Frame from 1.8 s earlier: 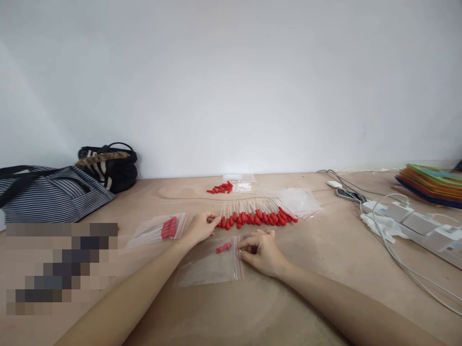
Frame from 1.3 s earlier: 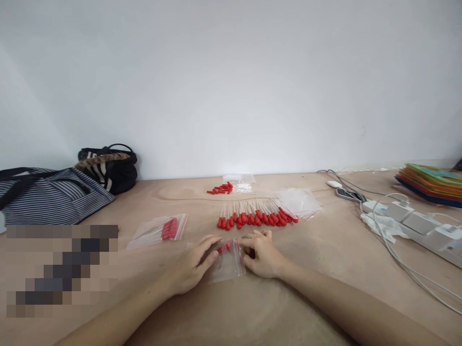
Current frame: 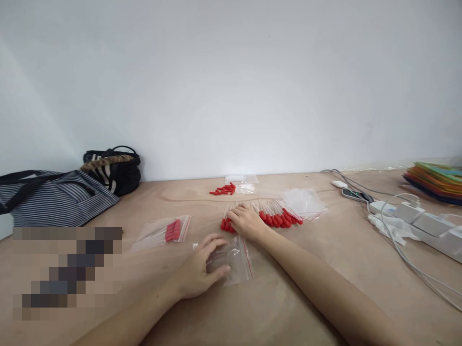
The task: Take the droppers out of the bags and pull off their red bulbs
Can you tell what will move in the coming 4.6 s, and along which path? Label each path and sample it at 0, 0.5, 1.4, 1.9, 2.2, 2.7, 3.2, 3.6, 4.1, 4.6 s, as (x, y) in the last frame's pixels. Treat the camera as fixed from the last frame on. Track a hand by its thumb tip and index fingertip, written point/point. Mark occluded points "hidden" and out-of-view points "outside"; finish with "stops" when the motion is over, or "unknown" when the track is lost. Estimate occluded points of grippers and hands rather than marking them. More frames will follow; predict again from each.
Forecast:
clear zip bag: (222, 262) (218, 265) (231, 261) (303, 206) (308, 206) (327, 211) (339, 213) (342, 214) (338, 211) (338, 211)
clear zip bag: (162, 233) (162, 233) (162, 233) (162, 233) (162, 233) (162, 233) (162, 232) (163, 232) (167, 229) (215, 258)
left hand: (225, 264)/(228, 244) (223, 249)/(220, 222) (207, 228)/(207, 223) (210, 232)/(211, 225) (210, 233)/(211, 226) (207, 233)/(206, 225) (191, 234)/(188, 222) (185, 241)/(181, 221) (175, 232)/(178, 235) (219, 258)/(220, 268)
right hand: (232, 220)/(230, 223) (237, 224)/(233, 224) (243, 254)/(242, 248) (310, 207)/(318, 211) (319, 205)/(325, 203) (305, 204)/(302, 200) (303, 207)/(302, 209) (299, 207)/(303, 215) (253, 253)/(258, 256) (247, 261)/(243, 249)

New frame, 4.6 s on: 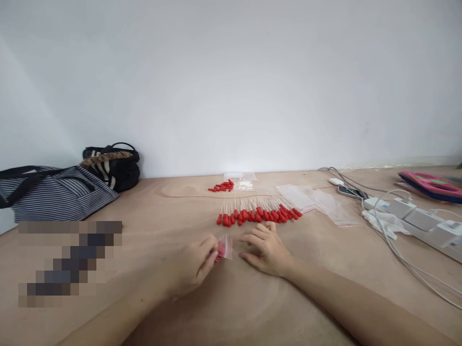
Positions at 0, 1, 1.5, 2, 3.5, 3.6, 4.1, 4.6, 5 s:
clear zip bag: (211, 250) (212, 276) (212, 275) (217, 269) (227, 255) stops
pair of red-bulb droppers: hidden (228, 279) (228, 279) (232, 273) (237, 265) (237, 264) (236, 262) stops
pair of red-bulb droppers: hidden (225, 269) (226, 269) (231, 265) (234, 255) (235, 255) (234, 253) stops
dropper with red bulb: hidden (224, 260) (224, 259) hidden (233, 248) (234, 248) (235, 244) stops
left hand: (215, 251)/(216, 261) (239, 248)/(237, 254) (239, 241)/(237, 253) (239, 248)/(244, 252) (230, 274)/(238, 240) (230, 272)/(239, 241) (230, 267)/(239, 244) stops
right hand: (243, 254)/(239, 243) (245, 253)/(248, 256) (244, 261)/(243, 265) (249, 254)/(250, 258) (250, 252)/(249, 258) (247, 256)/(246, 258) (250, 252)/(249, 258) (248, 271)/(243, 246) (242, 264)/(239, 257)

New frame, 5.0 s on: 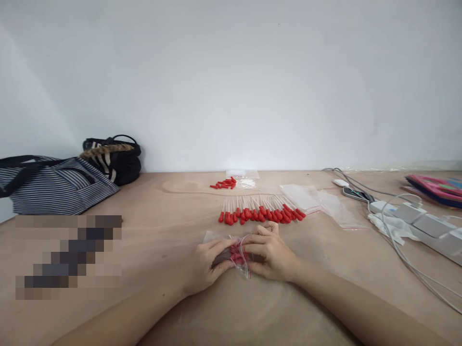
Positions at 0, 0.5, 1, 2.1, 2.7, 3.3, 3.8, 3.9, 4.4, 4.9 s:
pair of red-bulb droppers: (239, 259) (244, 255) (250, 249) (241, 213) (242, 217) hidden hidden hidden hidden hidden
pair of red-bulb droppers: (236, 250) (238, 247) (241, 244) (241, 247) (242, 247) (243, 246) (243, 246) (243, 246) (245, 254) (249, 253)
left hand: (233, 263)/(240, 243) (230, 261)/(238, 248) (229, 258)/(234, 248) (227, 258)/(231, 234) (230, 251)/(225, 216) (228, 263)/(238, 247) (228, 261)/(241, 252) (228, 260)/(242, 253) (228, 257)/(238, 249) (228, 262)/(240, 255)
right hand: (243, 264)/(240, 256) (247, 256)/(246, 253) (253, 251)/(248, 250) (236, 210)/(235, 211) (249, 220)/(247, 220) (253, 252)/(251, 249) (250, 255)/(247, 247) (251, 254)/(249, 248) (253, 258)/(251, 251) (257, 261)/(254, 252)

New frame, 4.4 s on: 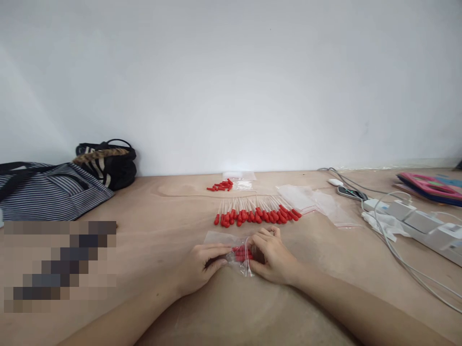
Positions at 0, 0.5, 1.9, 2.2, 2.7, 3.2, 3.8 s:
pair of red-bulb droppers: (243, 257) (246, 256) (270, 216) (269, 217) (268, 216) (268, 216) hidden
dropper with red bulb: (238, 250) (239, 250) (237, 248) (237, 247) (239, 247) (271, 230) (259, 215)
left hand: (225, 260)/(235, 251) (225, 265)/(238, 257) (222, 258)/(234, 251) (222, 259)/(234, 251) (223, 261)/(235, 249) (221, 261)/(231, 247) (228, 278)/(235, 247)
right hand: (251, 260)/(249, 253) (255, 263)/(252, 254) (267, 216)/(263, 212) (264, 226)/(267, 209) (246, 253)/(245, 248) (275, 231)/(273, 230) (255, 211)/(254, 215)

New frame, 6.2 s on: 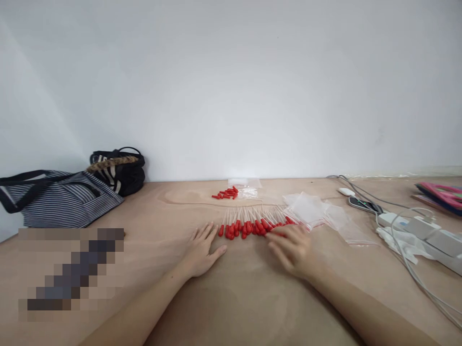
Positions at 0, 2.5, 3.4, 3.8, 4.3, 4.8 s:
clear zip bag: (349, 226) (176, 227) (169, 224) stops
clear zip bag: (315, 210) (173, 217) (168, 214) stops
red rubber bulb: hidden hidden hidden (275, 231) (251, 262) (234, 250)
clear glass dropper tube: hidden hidden hidden (269, 218) (245, 241) (248, 250)
left hand: (226, 246)/(218, 226) (182, 218)/(174, 208) (211, 244)/(212, 235) (217, 250)/(219, 243) (235, 252)/(242, 248) (236, 255)/(238, 251)
right hand: (274, 244)/(267, 237) (241, 273)/(230, 268) (271, 237)/(267, 226) (278, 229)/(272, 227) (255, 261)/(249, 261) (254, 248)/(251, 248)

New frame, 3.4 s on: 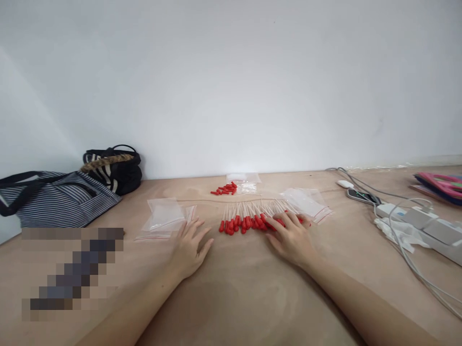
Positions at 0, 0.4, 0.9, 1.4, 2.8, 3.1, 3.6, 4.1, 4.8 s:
red rubber bulb: hidden (274, 225) (251, 257) (234, 246) (236, 248) (234, 249) (205, 232) (196, 222) (219, 211)
clear glass dropper tube: hidden (268, 213) (245, 237) (248, 245) (246, 248) (245, 249) (246, 241) (248, 238) (239, 242)
left hand: (211, 240)/(212, 231) (218, 246)/(219, 239) (235, 248)/(242, 243) (236, 251)/(238, 246) (234, 247)/(234, 255) (234, 247)/(234, 255) (207, 232)/(210, 230) (201, 223)/(201, 218) (236, 241)/(235, 241)
right hand: (271, 232)/(266, 221) (277, 224)/(271, 222) (255, 256)/(249, 256) (254, 243)/(251, 243) (249, 248)/(247, 252) (249, 249)/(247, 252) (254, 244)/(246, 240) (253, 244)/(244, 239) (248, 252)/(247, 256)

